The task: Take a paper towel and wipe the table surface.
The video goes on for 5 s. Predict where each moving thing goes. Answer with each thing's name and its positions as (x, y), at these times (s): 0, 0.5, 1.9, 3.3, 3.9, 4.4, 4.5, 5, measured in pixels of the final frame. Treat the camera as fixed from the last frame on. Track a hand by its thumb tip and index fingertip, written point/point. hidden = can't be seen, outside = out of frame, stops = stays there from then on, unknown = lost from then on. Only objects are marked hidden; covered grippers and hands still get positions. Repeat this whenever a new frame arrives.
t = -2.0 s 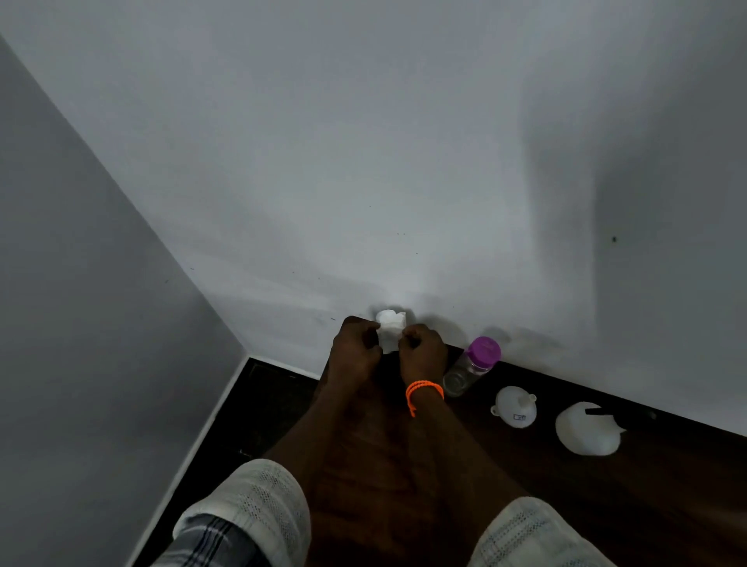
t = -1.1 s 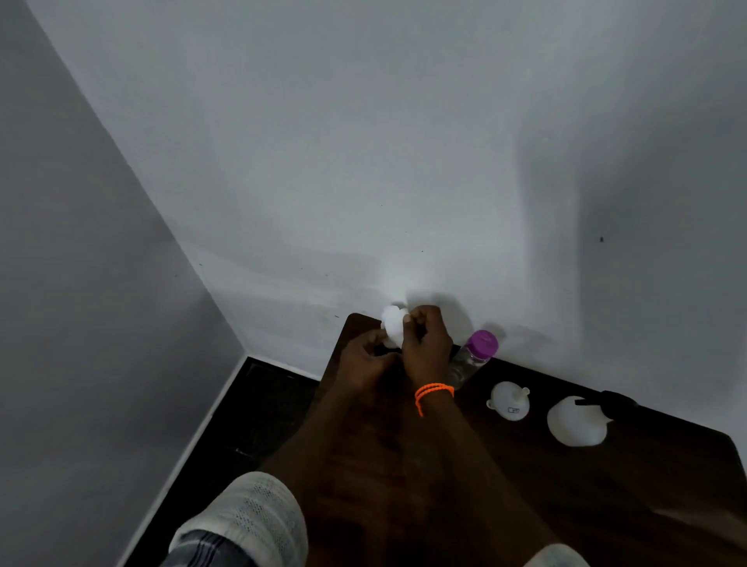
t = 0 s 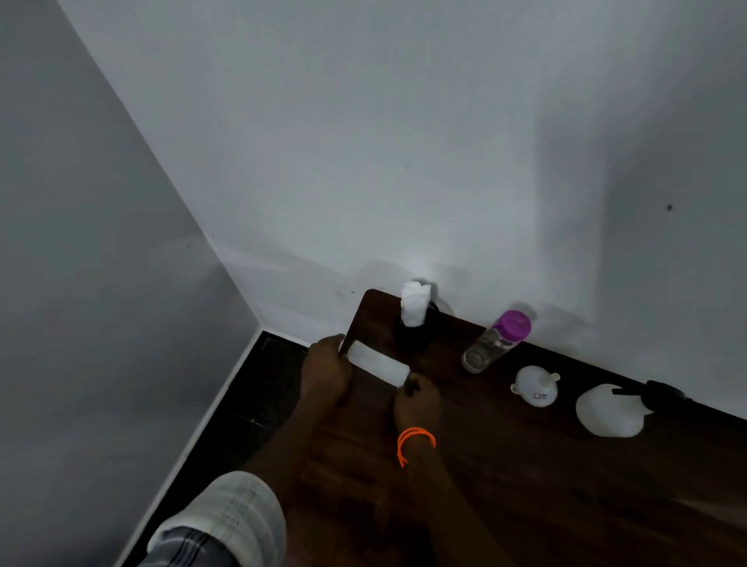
folded white paper towel: (378, 364) (379, 351) (346, 418) outside (349, 565) (386, 460) (393, 445) (427, 375)
left hand: (345, 357)/(343, 337) (369, 380)/(371, 347) (330, 452)/(337, 414) outside outside (384, 515)/(377, 471) (396, 490)/(388, 443) (417, 402)/(422, 372)
right hand: (402, 391)/(406, 377) (369, 381)/(378, 359) (331, 472)/(345, 439) outside outside (386, 518)/(391, 476) (392, 493)/(398, 455) (426, 411)/(433, 384)

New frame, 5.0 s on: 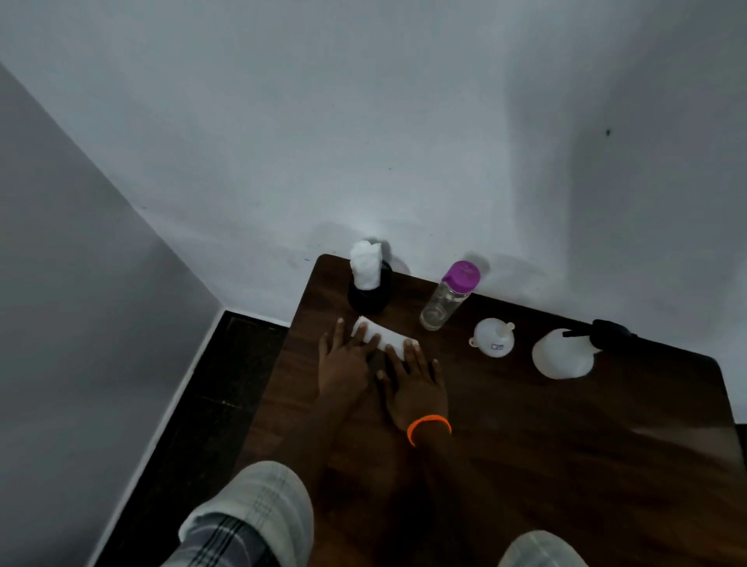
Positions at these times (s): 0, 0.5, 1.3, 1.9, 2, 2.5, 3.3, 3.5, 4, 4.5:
folded white paper towel: (384, 337) (424, 351) (395, 475) outside outside (457, 544) (491, 382) (506, 373) (535, 413) (531, 492)
left hand: (374, 365)/(379, 334) (413, 377)/(417, 350) (376, 524)/(384, 478) outside outside outside/(448, 553) (476, 412)/(483, 380) (496, 400)/(500, 370) (522, 444)/(528, 412) (524, 543)/(525, 493)
right hand: (384, 373)/(390, 345) (419, 386)/(430, 359) (395, 534)/(400, 488) outside outside outside/(463, 560) (496, 414)/(497, 389) (514, 404)/(513, 379) (541, 448)/(541, 418) (540, 536)/(536, 497)

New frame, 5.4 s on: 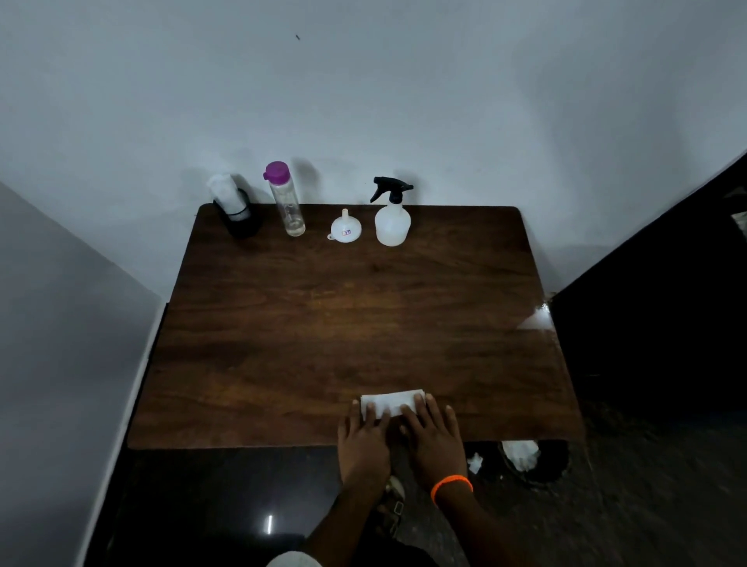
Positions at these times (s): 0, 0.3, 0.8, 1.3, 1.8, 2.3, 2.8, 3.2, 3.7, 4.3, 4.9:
folded white paper towel: (392, 403) (404, 386) (402, 320) (402, 263) (427, 246) (449, 278) (453, 339) (459, 390) (483, 390) (478, 305) (477, 249)
left hand: (392, 440)/(386, 407) (396, 411)/(396, 387) (396, 335)/(396, 319) (397, 280)/(396, 263) (425, 262)/(423, 244) (438, 297)/(443, 278) (447, 364)/(446, 343) (450, 424)/(450, 396) (475, 433)/(477, 405) (479, 329)/(474, 304) (467, 265)/(473, 249)
right hand: (406, 441)/(406, 426) (416, 418)/(419, 397) (409, 340)/(414, 321) (409, 282)/(413, 265) (435, 264)/(440, 249) (456, 298)/(463, 281) (461, 367)/(467, 343) (471, 424)/(473, 396) (496, 420)/(496, 399) (486, 322)/(492, 306) (485, 262)/(490, 252)

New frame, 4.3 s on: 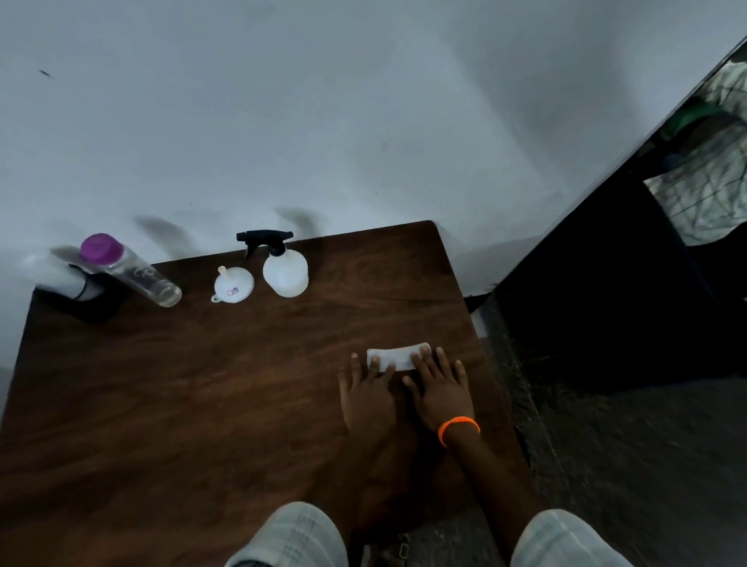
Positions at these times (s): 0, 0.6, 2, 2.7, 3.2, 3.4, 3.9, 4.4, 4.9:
folded white paper towel: (398, 358) (391, 284) (473, 407) (475, 500) (420, 521) (388, 526) (293, 554) outside outside
left hand: (400, 393)/(393, 358) (381, 309)/(387, 286) (457, 443)/(466, 413) outside/(460, 549) outside outside/(371, 562) outside outside outside
right hand: (409, 377)/(416, 351) (402, 299)/(408, 282) (487, 433)/(491, 408) (489, 530)/(492, 508) (436, 551)/(443, 528) (405, 560)/(415, 530) outside/(327, 554) outside outside

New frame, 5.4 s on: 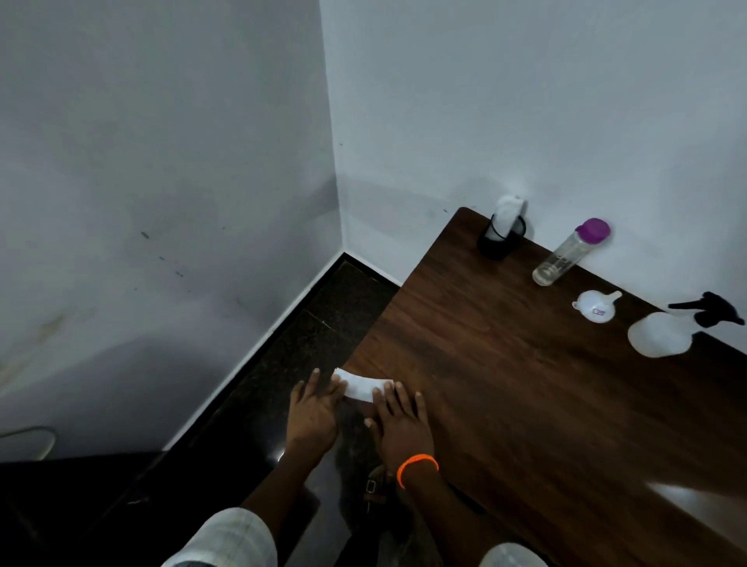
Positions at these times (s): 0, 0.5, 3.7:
folded white paper towel: (362, 387) (421, 387) outside
left hand: (333, 417)/(341, 400) (400, 403)/(406, 374) outside
right hand: (370, 428)/(377, 408) (433, 423)/(434, 410) outside

